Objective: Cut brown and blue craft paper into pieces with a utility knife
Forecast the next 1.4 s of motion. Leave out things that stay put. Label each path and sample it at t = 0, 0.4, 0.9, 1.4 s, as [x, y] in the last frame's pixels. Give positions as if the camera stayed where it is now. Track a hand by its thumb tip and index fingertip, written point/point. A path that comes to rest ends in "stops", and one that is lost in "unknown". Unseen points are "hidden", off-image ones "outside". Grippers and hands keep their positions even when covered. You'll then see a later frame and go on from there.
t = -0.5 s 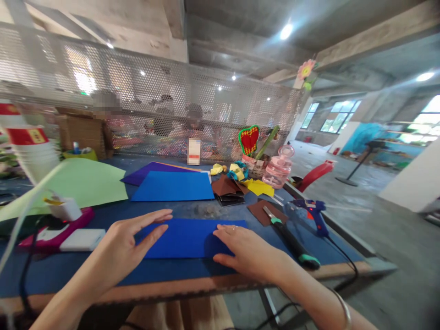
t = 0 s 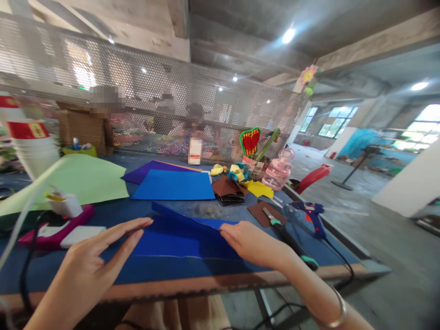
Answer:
dark blue paper strip: [194, 226] [191, 225] [193, 226] [192, 210]
left hand: [142, 238]/[148, 220] [147, 229]/[148, 218] [165, 214]/[164, 205] [158, 194]/[156, 192]
right hand: [225, 233]/[226, 242] [223, 230]/[229, 241] [223, 230]/[224, 238] [237, 216]/[231, 213]

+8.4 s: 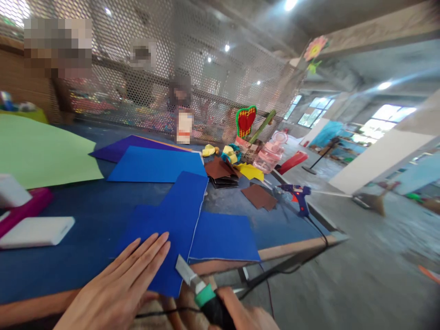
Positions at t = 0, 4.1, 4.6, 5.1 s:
dark blue paper strip: [173, 229] hidden [171, 242] [194, 236]

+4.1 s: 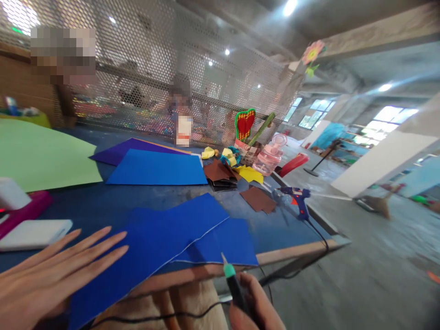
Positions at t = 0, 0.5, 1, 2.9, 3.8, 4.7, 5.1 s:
dark blue paper strip: hidden [168, 246] [191, 239] [199, 237] [185, 239] hidden hidden
green and black utility knife: hidden hidden [279, 260] hidden [264, 289] [260, 290] [257, 288]

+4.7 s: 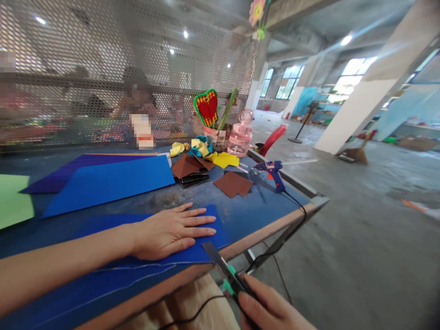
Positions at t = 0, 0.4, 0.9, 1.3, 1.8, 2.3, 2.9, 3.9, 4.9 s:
green and black utility knife: [232, 282] [229, 281] [224, 280] [223, 284] [217, 281] [216, 286] [227, 275] [220, 288] [201, 297]

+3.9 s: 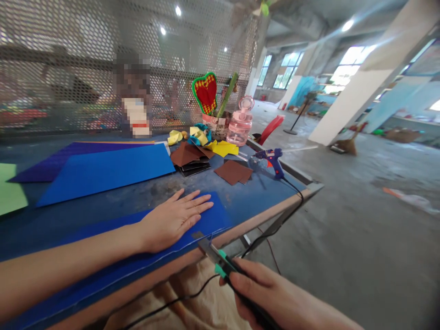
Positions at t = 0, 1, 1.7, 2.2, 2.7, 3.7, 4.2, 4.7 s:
green and black utility knife: [226, 267] [209, 274] [200, 282] [191, 287] [179, 292] [165, 300] [157, 304] [148, 313]
right hand: [226, 274]/[234, 295] [212, 283]/[221, 308] [201, 291]/[209, 315] [188, 297]/[192, 317] [178, 309]/[191, 329] unknown

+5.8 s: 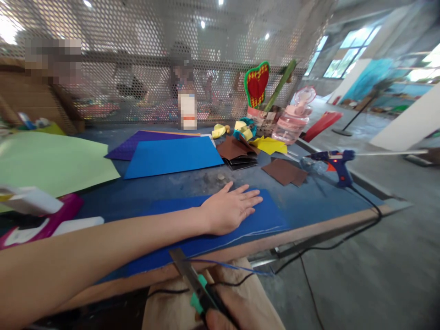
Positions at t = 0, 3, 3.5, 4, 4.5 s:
dark blue paper strip: [203, 228] [206, 225] [200, 227] [219, 223] [219, 223]
green and black utility knife: [200, 294] hidden hidden [277, 287] [311, 194]
left hand: [254, 210]/[263, 199] [254, 209]/[261, 198] [254, 209]/[263, 200] [248, 188]/[256, 181] [203, 217]/[195, 186]

